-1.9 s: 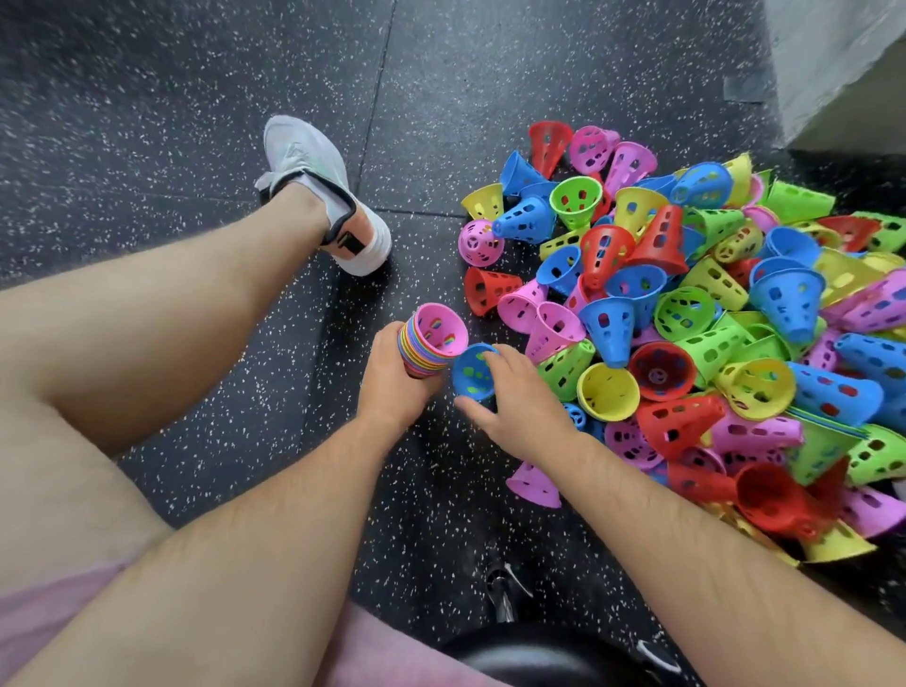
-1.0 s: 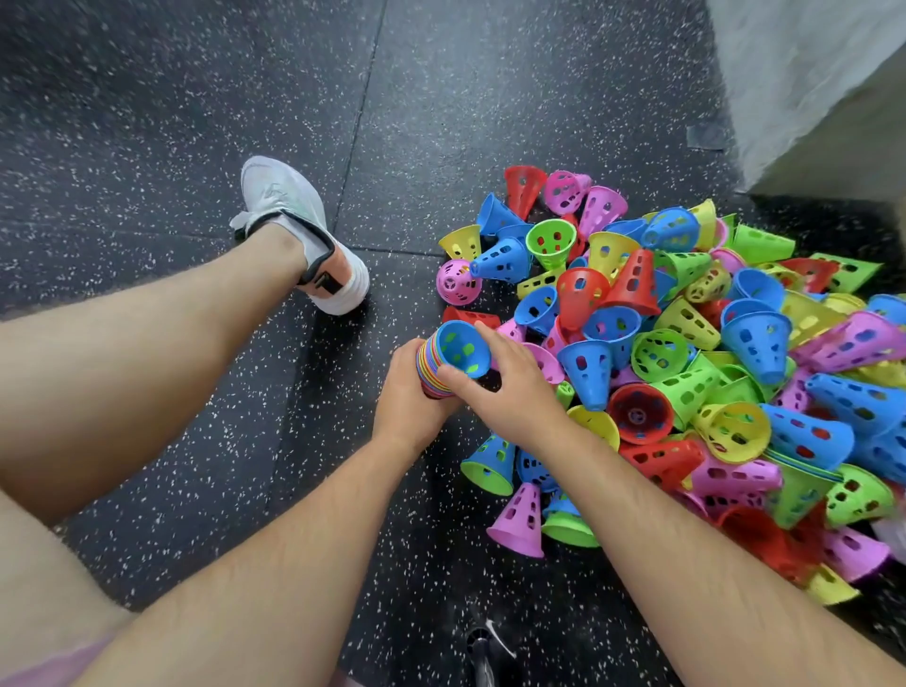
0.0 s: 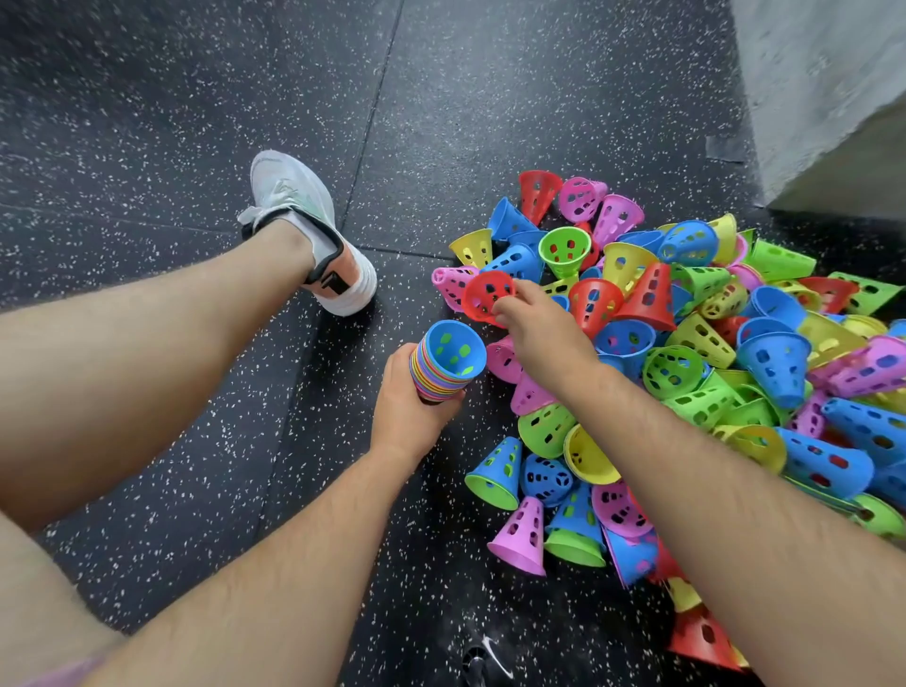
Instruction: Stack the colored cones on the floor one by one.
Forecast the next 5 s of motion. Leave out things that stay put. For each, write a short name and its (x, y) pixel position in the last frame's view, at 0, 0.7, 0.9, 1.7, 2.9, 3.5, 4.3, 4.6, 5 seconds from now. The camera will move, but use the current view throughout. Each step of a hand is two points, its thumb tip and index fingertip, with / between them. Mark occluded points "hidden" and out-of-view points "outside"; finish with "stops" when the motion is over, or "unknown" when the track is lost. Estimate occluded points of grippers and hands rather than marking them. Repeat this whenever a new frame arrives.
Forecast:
stack of colored cones: (444, 363) (450, 365) (447, 360) (442, 378) (450, 398) (440, 434) (456, 408) (464, 407) (466, 416)
red cone: (488, 296) (478, 330) (461, 347) (460, 372) hidden hidden hidden hidden hidden
pink cone: (531, 394) hidden hidden (484, 419) (474, 404) (465, 462) hidden hidden hidden
green cone with blue outside: (497, 475) (497, 475) (497, 475) (497, 475) (497, 475) (496, 467) (487, 399) (483, 390) (485, 400)
left hand: (460, 397)/(430, 358) (468, 398)/(439, 362) (468, 396)/(435, 360) (455, 412)/(431, 377) (462, 437)/(442, 399) (443, 475)/(429, 435) (472, 447)/(452, 400) (468, 450)/(453, 407) (468, 458)/(454, 418)
right hand: (503, 321)/(498, 315) (496, 343)/(487, 333) (490, 377)/(485, 351) (479, 449)/(470, 415) (502, 418)/(505, 399) (496, 508)/(513, 458) (467, 432)/(504, 365) (528, 406)/(539, 375) (538, 441)/(525, 389)

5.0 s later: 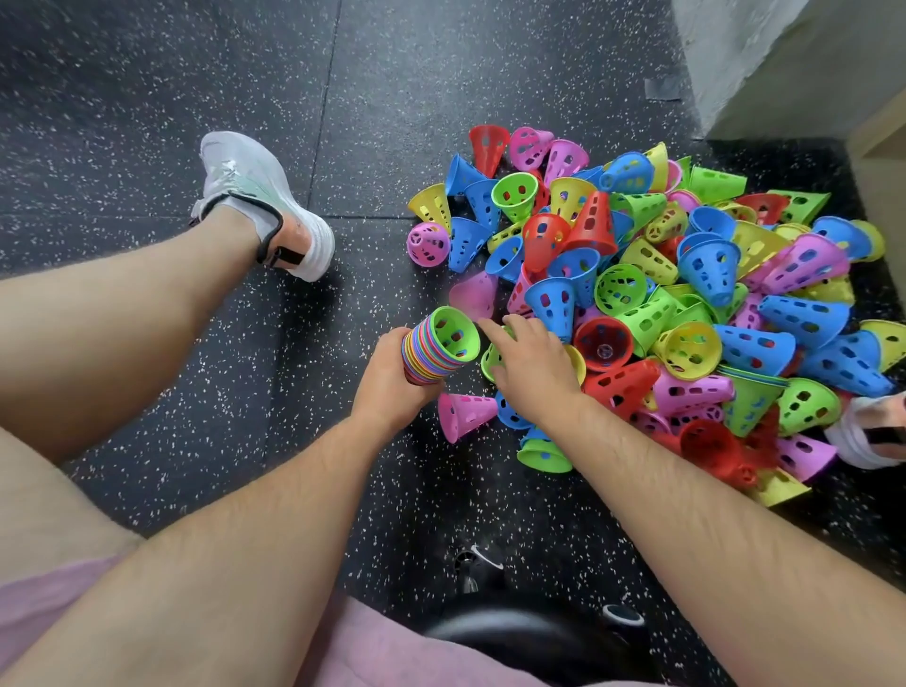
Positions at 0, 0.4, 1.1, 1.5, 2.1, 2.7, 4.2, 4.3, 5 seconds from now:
stack of colored cones: (436, 347) (426, 343) (417, 336) (420, 338) (423, 333) (420, 334) (412, 369) (412, 369) (403, 350)
green cone with blue outside: (453, 334) (442, 328) (427, 316) (432, 320) hidden hidden hidden hidden hidden
green cone: (494, 363) (490, 338) (459, 302) (462, 303) (436, 315) (432, 317) hidden hidden hidden
yellow cone: hidden hidden (479, 354) (479, 354) (479, 354) (468, 337) (428, 356) (429, 355) (415, 331)
pink cone: (464, 415) (464, 415) (464, 415) (464, 415) (464, 415) (464, 415) (458, 445) (459, 443) (432, 299)
left hand: (442, 385)/(425, 350) (439, 377)/(419, 349) (435, 367)/(416, 335) (435, 370)/(420, 338) (434, 371)/(411, 335) (430, 369)/(408, 336) (417, 410)/(400, 376) (415, 411)/(403, 379) (419, 387)/(399, 365)
right hand: (503, 363)/(487, 318) (501, 337)/(505, 314) (484, 336)/(462, 261) (456, 322)/(471, 298) (474, 332)/(479, 299) (466, 341)/(476, 322) (490, 475)/(477, 455) (485, 468)/(482, 448) (440, 318)/(458, 312)

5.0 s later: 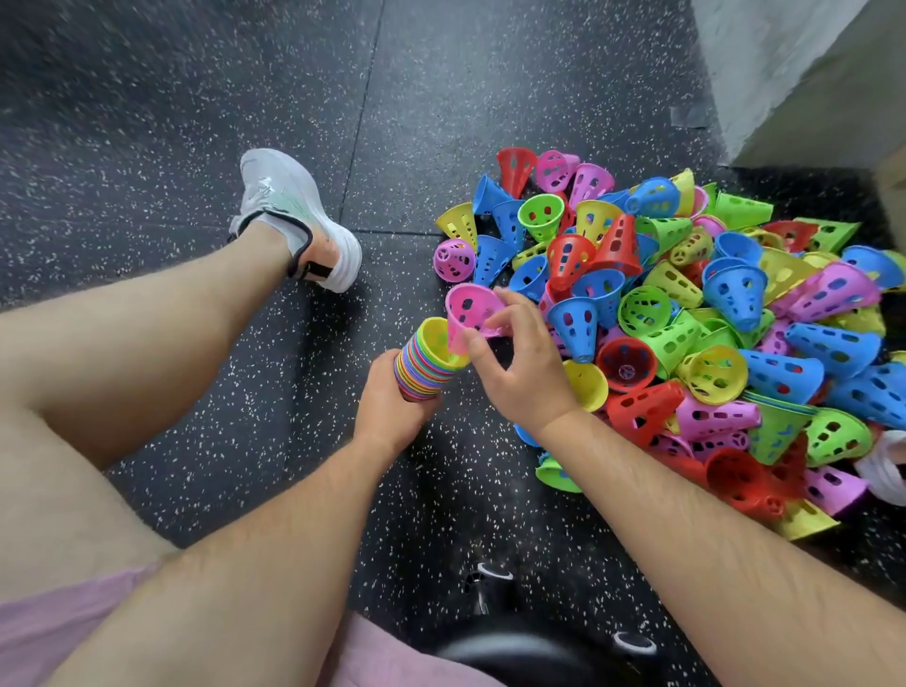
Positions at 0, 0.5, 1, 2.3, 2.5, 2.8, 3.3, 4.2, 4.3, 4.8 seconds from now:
stack of colored cones: (428, 363) (435, 316) (438, 322) (426, 306) (425, 303) (423, 303) (435, 307) (435, 305) (430, 301) (427, 285)
pink cone: (473, 314) (442, 281) (444, 284) hidden hidden hidden hidden hidden hidden hidden
pink cone: (494, 310) (493, 309) (481, 300) (443, 292) (441, 289) (442, 291) (452, 293) hidden hidden hidden
pink cone: (454, 261) (454, 261) (454, 261) (454, 261) (454, 261) (444, 254) (504, 235) (451, 278) (444, 276) (445, 267)
left hand: (442, 400)/(423, 377) (450, 353)/(421, 319) (446, 358)/(427, 321) (447, 339)/(415, 313) (445, 334)/(412, 311) (440, 335)/(408, 312) (449, 341)/(418, 313) (451, 341)/(419, 314) (449, 333)/(416, 309) (439, 315)/(406, 292)
right hand: (470, 333)/(485, 328) (489, 293)/(489, 263) (497, 321)/(483, 295) (453, 243)/(456, 227) (459, 263)/(442, 218) (450, 273)/(439, 254) (490, 245)/(518, 226) (443, 292)/(465, 251) (439, 289)/(459, 254) (452, 232)/(441, 200)

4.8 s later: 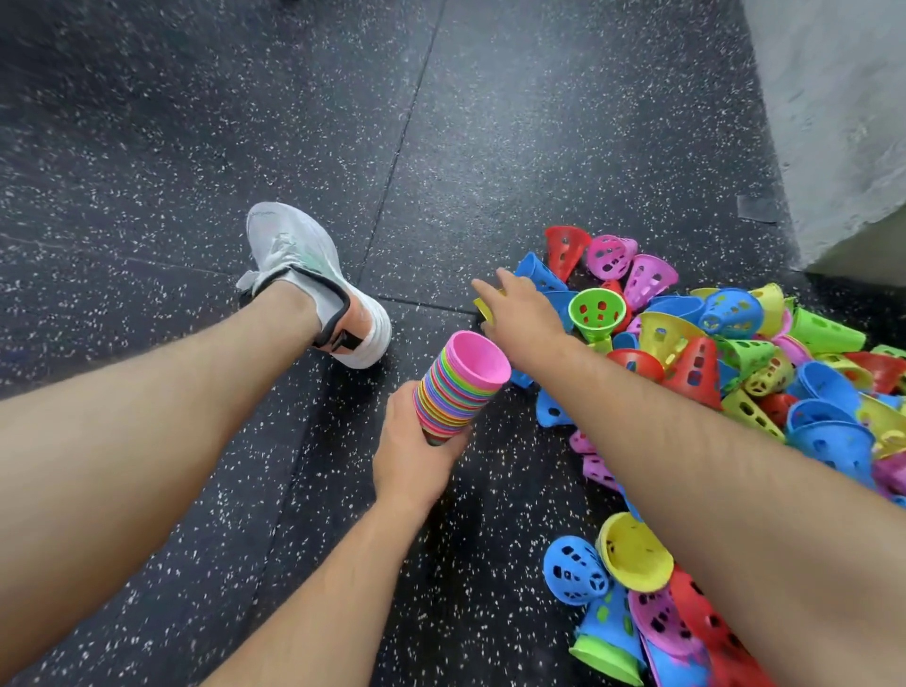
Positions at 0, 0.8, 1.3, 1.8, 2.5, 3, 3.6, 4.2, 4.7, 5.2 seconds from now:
stack of colored cones: (457, 388) (468, 409) (483, 423) (476, 412) (485, 418) (489, 416) (516, 385) (523, 405) (519, 431) (488, 425)
pink cone: (477, 360) (489, 382) hidden hidden hidden hidden hidden hidden hidden hidden
yellow cone: (486, 307) (552, 321) (515, 400) (495, 383) (508, 386) hidden hidden hidden hidden hidden
blue cone: (550, 375) (550, 375) (550, 375) (531, 352) (564, 330) (540, 399) (548, 359) (559, 383) hidden hidden
green cone: (596, 314) (596, 314) (596, 314) (596, 314) (596, 314) (596, 314) (599, 309) (608, 320) (562, 410) (511, 389)
left hand: (468, 428)/(430, 393) (482, 458)/(450, 422) (504, 477)/(470, 437) (492, 461)/(456, 424) (496, 466)/(463, 427) (501, 467)/(471, 430) (518, 434)/(495, 409) (526, 452)/(498, 409) (518, 482)/(496, 444) (497, 479)/(465, 446)
right hand: (491, 322)/(481, 281) (586, 327)/(579, 320) (544, 437)/(532, 425) (536, 357)/(534, 316) (582, 336)/(575, 332) (551, 418)/(537, 400) (591, 349)/(590, 344) (639, 342)/(644, 309) (586, 437)/(574, 405) (571, 425)/(554, 407)

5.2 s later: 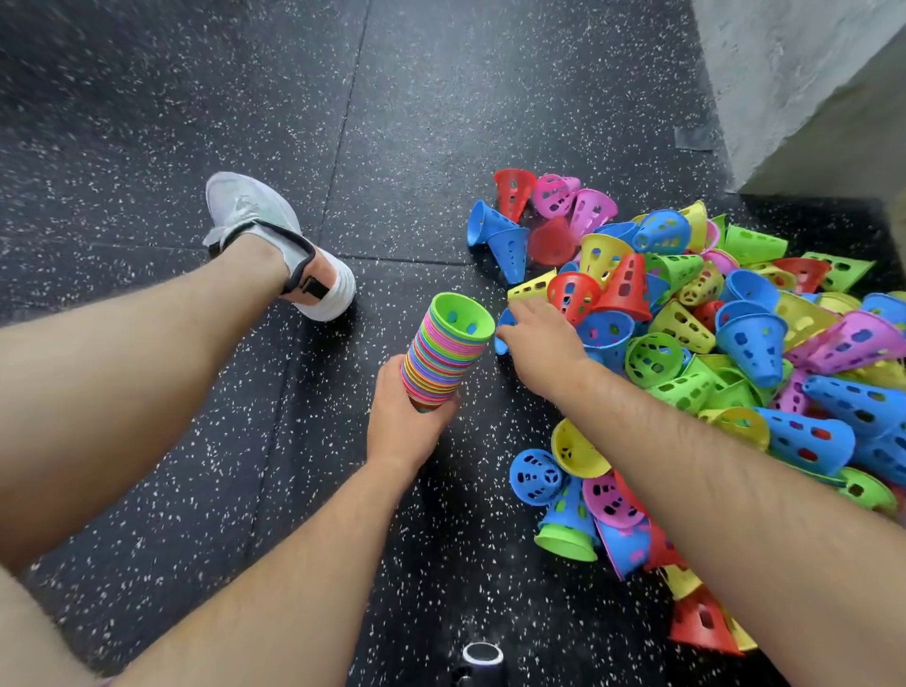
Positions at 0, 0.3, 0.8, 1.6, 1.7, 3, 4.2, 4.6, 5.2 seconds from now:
stack of colored cones: (444, 353) (450, 355) (467, 359) (496, 389) (492, 391) (519, 371) (514, 379) (507, 378) (507, 375)
green cone: (463, 319) (471, 322) (489, 328) hidden hidden hidden hidden hidden hidden
blue cone: (505, 331) (507, 306) (516, 307) (524, 359) (520, 363) hidden hidden hidden hidden
blue cone: hidden hidden hidden (590, 383) (582, 380) (582, 350) (546, 353) hidden hidden
red cone: (626, 289) (626, 289) (626, 289) (626, 289) (626, 289) (626, 289) (580, 323) (544, 347) (530, 343)
left hand: (457, 398)/(426, 375) (457, 400)/(428, 375) (476, 405)/(448, 376) (492, 437)/(471, 421) (490, 439)/(468, 422) (524, 422)/(500, 382) (517, 427)/(496, 392) (512, 426)/(488, 394) (506, 429)/(478, 388)
right hand: (521, 345)/(506, 333) (523, 321)/(519, 315) (543, 315)/(542, 307) (549, 403)/(580, 343) (553, 400)/(582, 344) (573, 362)/(577, 328) (566, 346)/(597, 293) (536, 358)/(547, 322) (601, 365)/(612, 362)

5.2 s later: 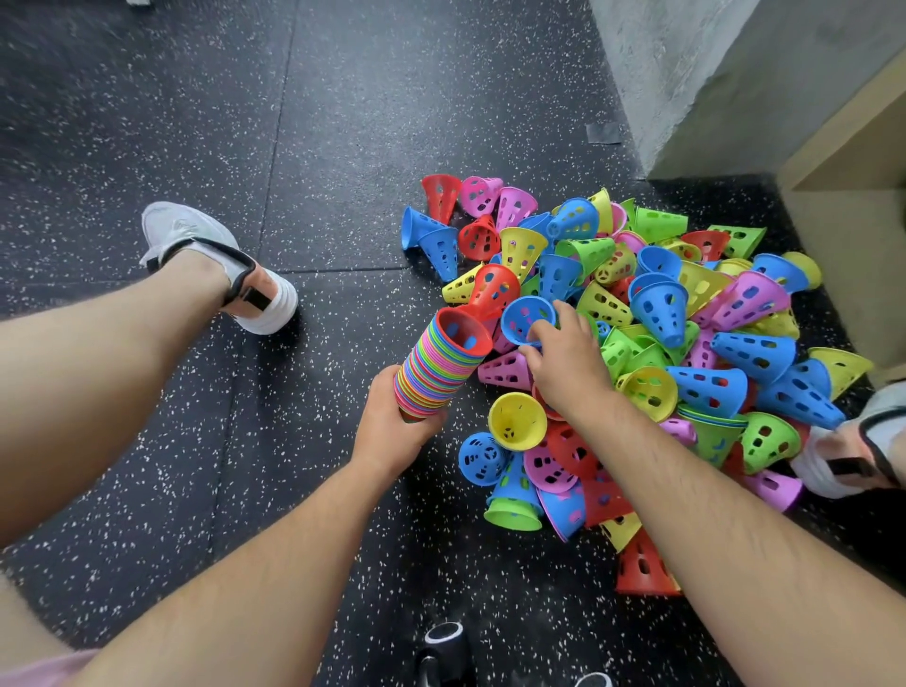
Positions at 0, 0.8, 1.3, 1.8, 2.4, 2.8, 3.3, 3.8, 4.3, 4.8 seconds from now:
stack of colored cones: (440, 364) (436, 375) (427, 361) (424, 356) (427, 359) (431, 369) (422, 353) (390, 291) (405, 255) (409, 262)
blue cone: (528, 322) (475, 325) (445, 325) (443, 322) (449, 327) (451, 336) hidden hidden hidden hidden
red cone: (493, 290) (493, 290) (493, 290) (491, 278) (499, 293) (473, 307) (441, 315) (403, 252) (418, 218) (423, 229)
red cone: (440, 195) (440, 195) (440, 195) (440, 195) (440, 195) (440, 195) (440, 195) (440, 195) (441, 188) (441, 173)
left hand: (443, 414)/(416, 379) (444, 420)/(417, 387) (439, 408)/(411, 380) (431, 405)/(401, 378) (431, 410)/(401, 376) (436, 417)/(410, 384) (432, 404)/(403, 374) (408, 331)/(375, 311) (418, 295)/(389, 271) (423, 305)/(398, 286)
right hand: (525, 345)/(536, 341) (482, 334)/(497, 333) (465, 316)/(466, 307) (459, 283)/(511, 250) (471, 299)/(511, 292) (454, 322)/(486, 307) (421, 338)/(439, 291) (432, 215)/(444, 190) (437, 169)/(450, 178) (452, 150)/(448, 162)

